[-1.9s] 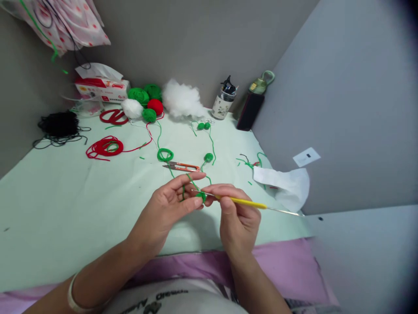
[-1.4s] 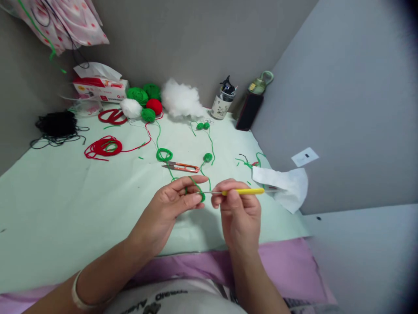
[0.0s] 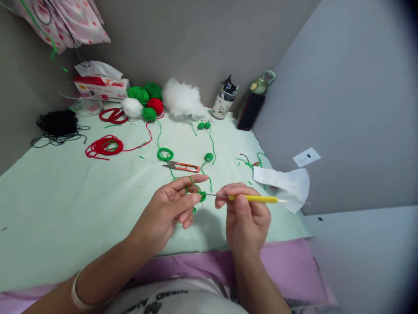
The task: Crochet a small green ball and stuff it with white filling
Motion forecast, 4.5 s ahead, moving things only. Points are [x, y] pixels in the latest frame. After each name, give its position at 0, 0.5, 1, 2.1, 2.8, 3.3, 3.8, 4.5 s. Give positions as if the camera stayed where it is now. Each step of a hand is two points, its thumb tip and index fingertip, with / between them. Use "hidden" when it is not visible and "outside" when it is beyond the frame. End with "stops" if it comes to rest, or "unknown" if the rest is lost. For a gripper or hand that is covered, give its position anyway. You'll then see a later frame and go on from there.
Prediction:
yellow-handled crochet hook: [251, 198] [227, 231] [243, 198] [255, 230] [215, 245] [248, 199] [243, 202] [243, 203]
right hand: [236, 194]/[223, 194] [209, 205]/[200, 196] [222, 194]/[214, 192] [227, 215]/[217, 204] [206, 211]/[195, 207] [233, 194]/[222, 195] [225, 197]/[216, 195] [224, 196]/[214, 196]

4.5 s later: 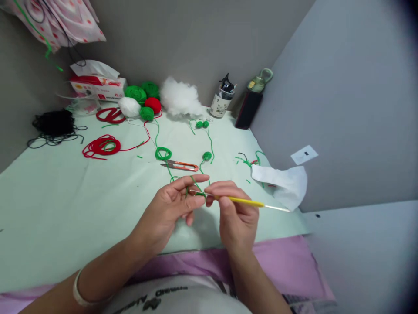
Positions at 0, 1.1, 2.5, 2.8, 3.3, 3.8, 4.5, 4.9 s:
yellow-handled crochet hook: [240, 201] [248, 200] [251, 206] [250, 204] [251, 207] [252, 212] [252, 212] [253, 216]
left hand: [208, 194]/[208, 176] [201, 195]/[204, 182] [199, 187]/[198, 184] [201, 187]/[197, 187] stops
right hand: [222, 195]/[212, 194] [232, 196]/[223, 195] [231, 198]/[220, 196] [231, 198]/[220, 195] [229, 199]/[218, 195] [229, 202]/[218, 199] [228, 203]/[218, 199] [227, 205]/[217, 201]

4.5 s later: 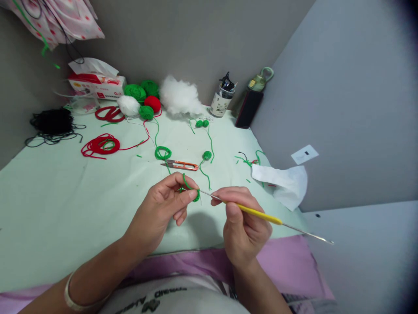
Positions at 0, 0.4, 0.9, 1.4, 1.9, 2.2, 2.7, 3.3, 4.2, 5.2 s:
yellow-handled crochet hook: [252, 212] [254, 216] [255, 209] [248, 199] [255, 209] [261, 211] [257, 211] [257, 212] [253, 212] [205, 157]
small green crochet piece: [197, 196] [197, 196] [197, 200] [205, 204] [198, 198] [196, 195] [197, 196] [198, 197] [199, 199] [180, 173]
left hand: [204, 190]/[197, 191] [202, 188]/[198, 190] [201, 193]/[200, 196] [207, 202]/[205, 192] [201, 189]/[198, 191] [201, 188]/[196, 190] [201, 188]/[197, 191] [203, 189]/[198, 192] [201, 189]/[199, 194] [186, 159]/[182, 169]
right hand: [228, 203]/[218, 199] [227, 205]/[217, 201] [232, 202]/[220, 201] [233, 196]/[222, 197] [233, 198]/[223, 196] [238, 200]/[227, 196] [234, 200]/[222, 198] [231, 201]/[220, 200] [227, 204]/[216, 204] [190, 155]/[185, 162]

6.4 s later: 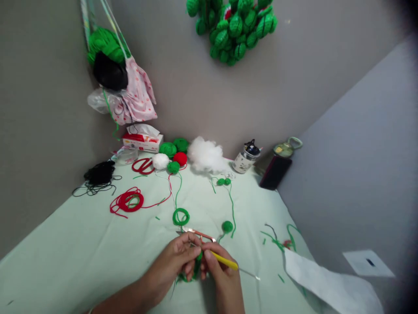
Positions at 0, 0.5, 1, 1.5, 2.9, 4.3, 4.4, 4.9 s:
yellow-handled crochet hook: [221, 260] [217, 249] [237, 285] outside outside outside outside outside
small green crochet piece: [199, 256] [198, 248] [206, 276] [215, 306] outside outside outside outside
left hand: [203, 243]/[199, 251] [202, 238]/[195, 245] [211, 281]/[209, 267] [219, 309]/[220, 263] outside outside outside outside

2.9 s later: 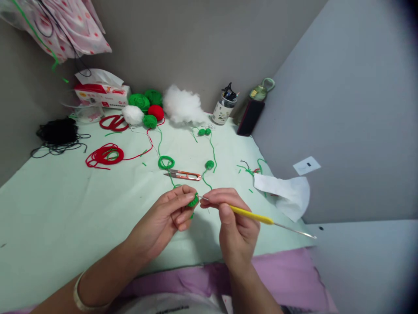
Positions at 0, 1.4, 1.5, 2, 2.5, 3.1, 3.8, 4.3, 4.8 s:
yellow-handled crochet hook: [247, 214] [247, 213] [247, 213] [249, 213] [259, 203] [257, 222] [244, 209] [246, 202] [242, 196]
small green crochet piece: [194, 201] [198, 205] [200, 206] [209, 213] [224, 205] [218, 204] [212, 200] [210, 200] [207, 199]
left hand: [198, 194]/[196, 198] [204, 197]/[200, 203] [206, 197]/[202, 202] [212, 212]/[207, 198] [158, 187]/[160, 156] [220, 206]/[222, 193] [214, 199]/[213, 182] [212, 196]/[212, 180] [209, 194]/[208, 180]
right hand: [221, 204]/[209, 203] [223, 204]/[210, 205] [220, 204]/[209, 206] [213, 209]/[218, 208] [227, 198]/[231, 200] [222, 202]/[228, 206] [221, 200]/[219, 197] [227, 198]/[222, 196] [230, 193]/[222, 193]

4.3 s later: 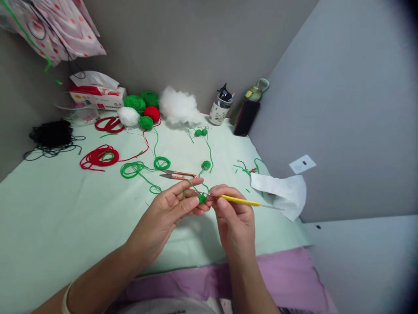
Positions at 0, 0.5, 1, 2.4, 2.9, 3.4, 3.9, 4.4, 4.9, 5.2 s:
yellow-handled crochet hook: [238, 201] [234, 195] [240, 204] [242, 198] [232, 202] [226, 184] [231, 190] [229, 201] [234, 200] [224, 208]
small green crochet piece: [202, 199] [199, 198] [195, 198] [190, 197] [191, 192] [189, 198] [190, 201] [190, 198] [189, 198] [195, 203]
left hand: [204, 195]/[205, 179] [201, 193]/[202, 180] [198, 194]/[196, 177] [192, 192]/[189, 170] [199, 185]/[195, 169] [194, 191]/[197, 180] [197, 199]/[197, 180] [196, 196]/[195, 180] [192, 190]/[191, 175] [199, 199]/[195, 177]
right hand: [219, 197]/[214, 195] [222, 192]/[214, 192] [221, 199]/[208, 200] [223, 195]/[210, 196] [208, 196]/[199, 194] [219, 181]/[211, 192] [220, 188]/[211, 194] [212, 197]/[202, 198] [213, 197]/[202, 196] [202, 201]/[194, 198]

